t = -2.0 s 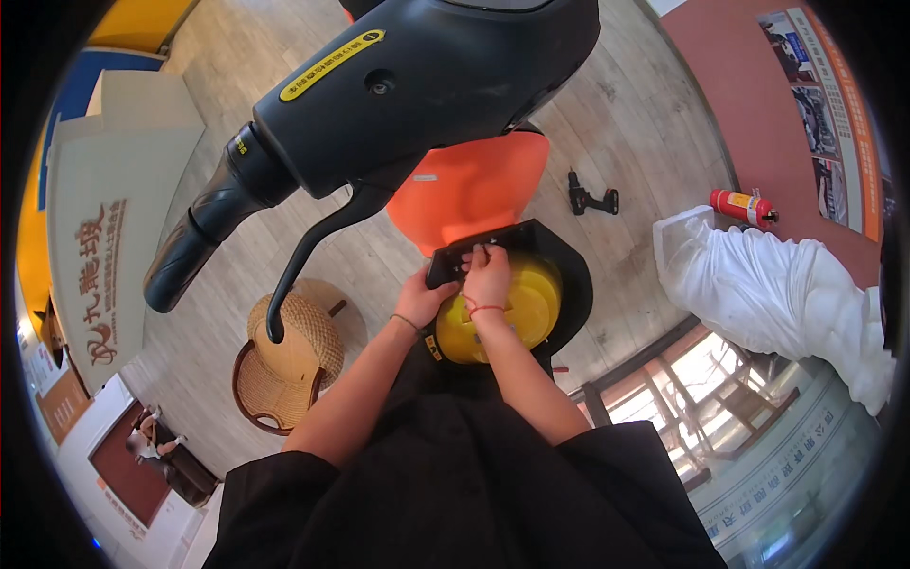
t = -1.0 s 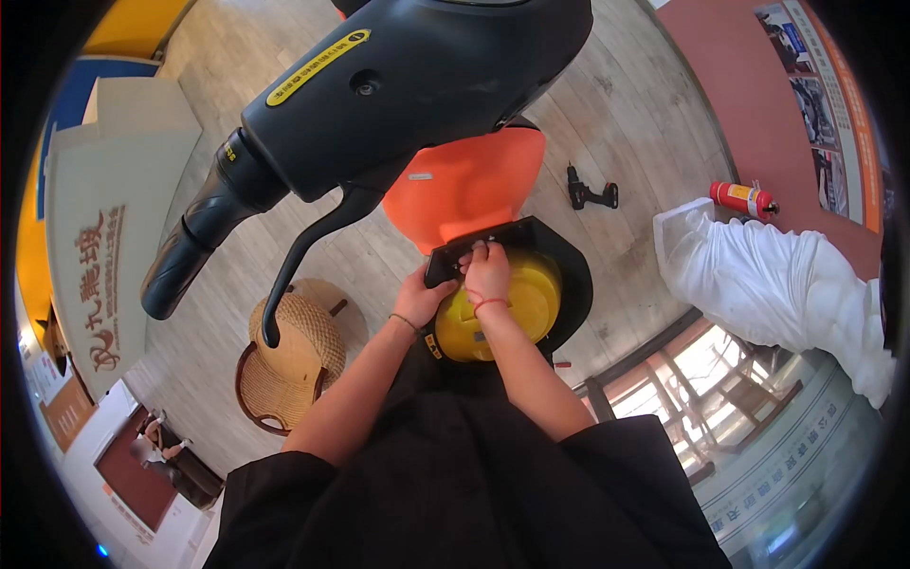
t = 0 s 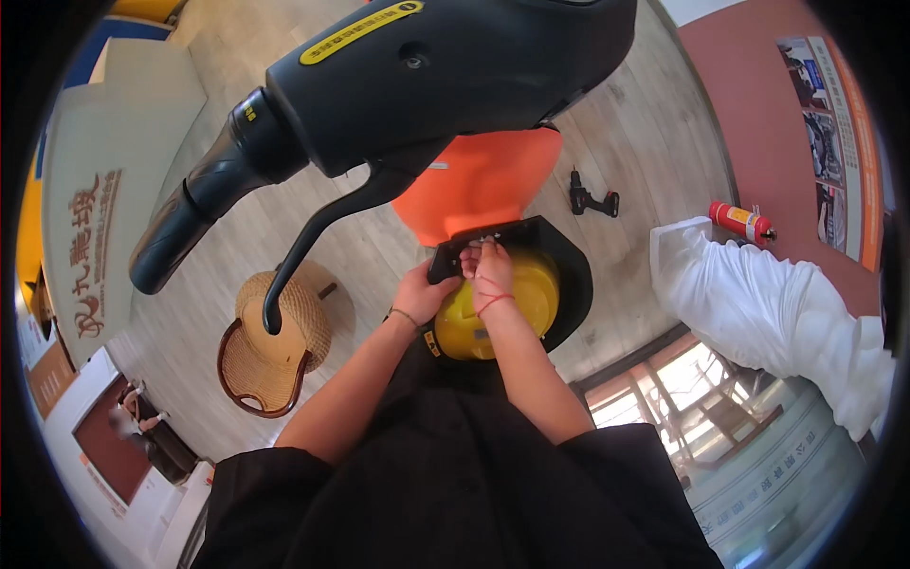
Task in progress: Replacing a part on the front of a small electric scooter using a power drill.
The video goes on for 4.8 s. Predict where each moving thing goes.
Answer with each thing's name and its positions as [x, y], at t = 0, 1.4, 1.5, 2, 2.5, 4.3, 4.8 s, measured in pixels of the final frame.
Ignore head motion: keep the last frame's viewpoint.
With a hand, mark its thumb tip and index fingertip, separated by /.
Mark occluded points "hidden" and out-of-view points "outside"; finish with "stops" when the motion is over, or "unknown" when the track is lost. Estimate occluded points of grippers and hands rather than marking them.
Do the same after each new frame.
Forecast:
left hand: [455, 280]/[449, 267] [456, 282]/[449, 265] [457, 282]/[449, 263] [458, 285]/[448, 261] [457, 284]/[448, 265] [434, 192]/[413, 173] unknown

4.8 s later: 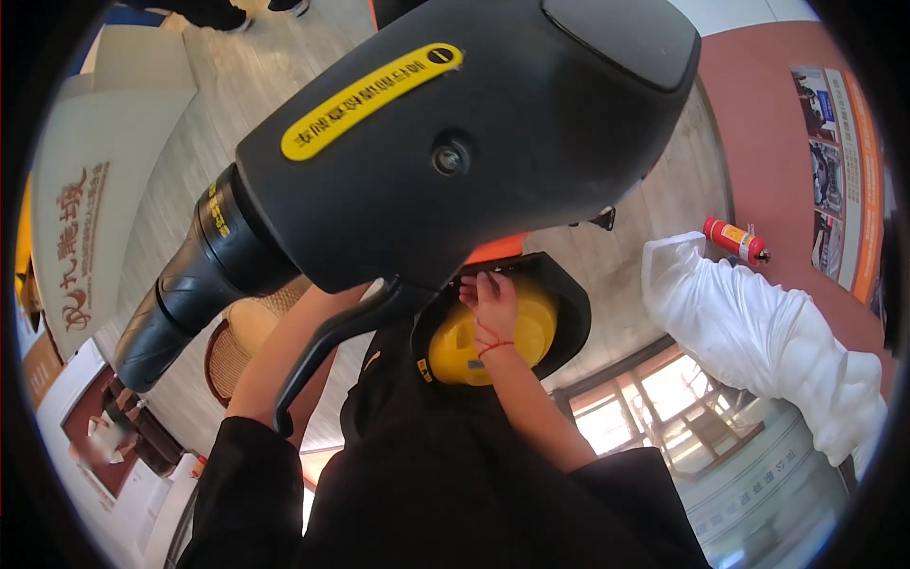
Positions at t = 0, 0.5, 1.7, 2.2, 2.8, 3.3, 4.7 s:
right hand: [482, 273]/[481, 272] [485, 279]/[484, 276] [483, 271]/[481, 270] [481, 267]/[477, 268] [482, 265]/[472, 268] [483, 264]/[470, 268] [469, 255]/[460, 260]

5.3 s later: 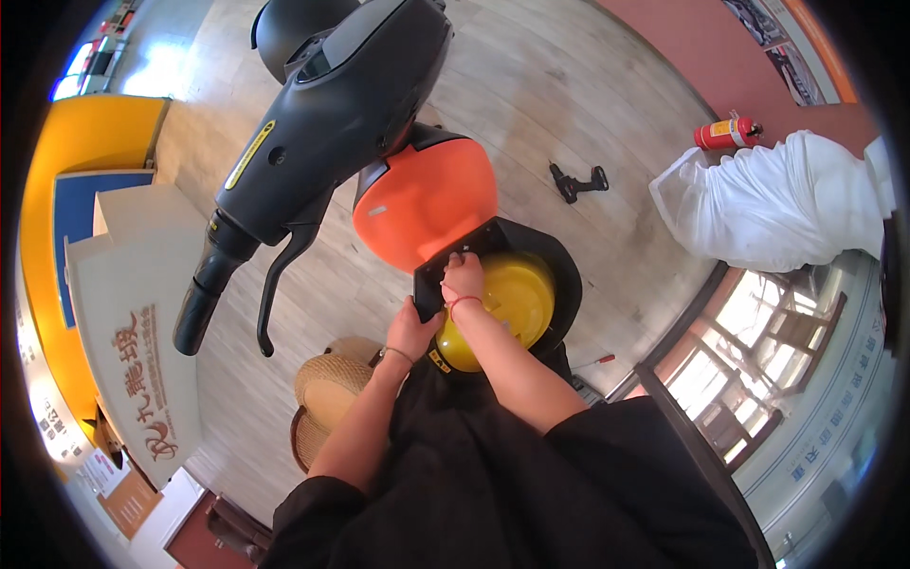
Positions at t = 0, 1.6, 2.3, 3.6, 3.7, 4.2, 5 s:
black cordless power drill: [577, 184] [577, 184] [577, 184] [656, 256] [660, 296] [519, 343] [486, 343]
right hand: [452, 252]/[450, 257] [538, 263]/[529, 270] [578, 246]/[581, 238] [625, 288]/[627, 286] [628, 315]/[625, 322] [507, 328]/[496, 322] [489, 330]/[476, 322]

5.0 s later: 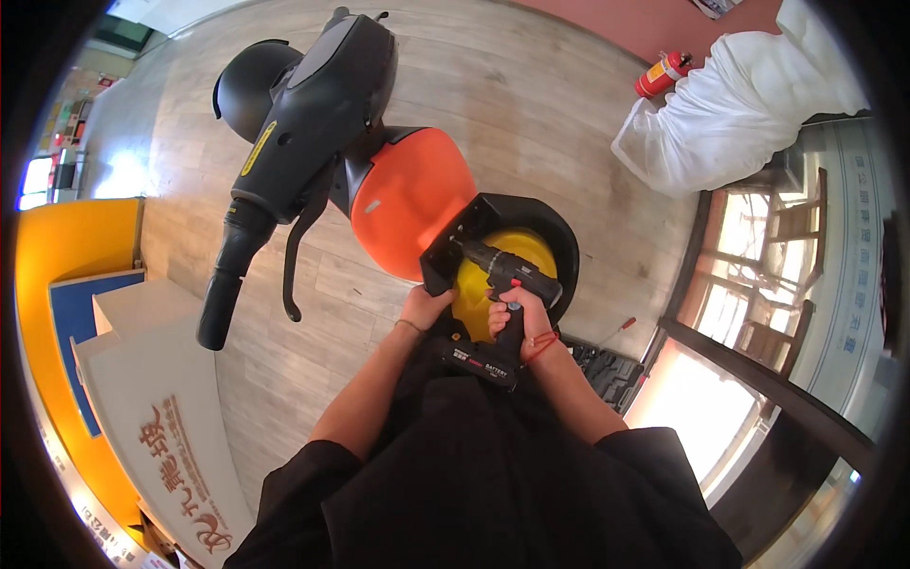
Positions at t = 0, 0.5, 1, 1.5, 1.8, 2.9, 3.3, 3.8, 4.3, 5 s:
black cordless power drill: [506, 296] [505, 295] [497, 292] [496, 287] [496, 286] [491, 294] [515, 295] [507, 286] [505, 286] [495, 281]
left hand: [451, 294]/[446, 295] [454, 292]/[448, 294] [456, 296]/[448, 299] [456, 300]/[447, 304] [457, 299]/[449, 303] [442, 323]/[445, 313] [443, 317]/[445, 316] [428, 324]/[431, 324] [428, 326]/[431, 325] [419, 324]/[421, 324]
right hand: [505, 295]/[491, 293] [500, 295]/[484, 292] [496, 298]/[485, 295] [494, 299]/[487, 300] [492, 297]/[487, 299] [486, 273]/[477, 278] [515, 279]/[505, 278] [506, 277]/[496, 276] [501, 279]/[492, 277] [499, 279]/[492, 280]

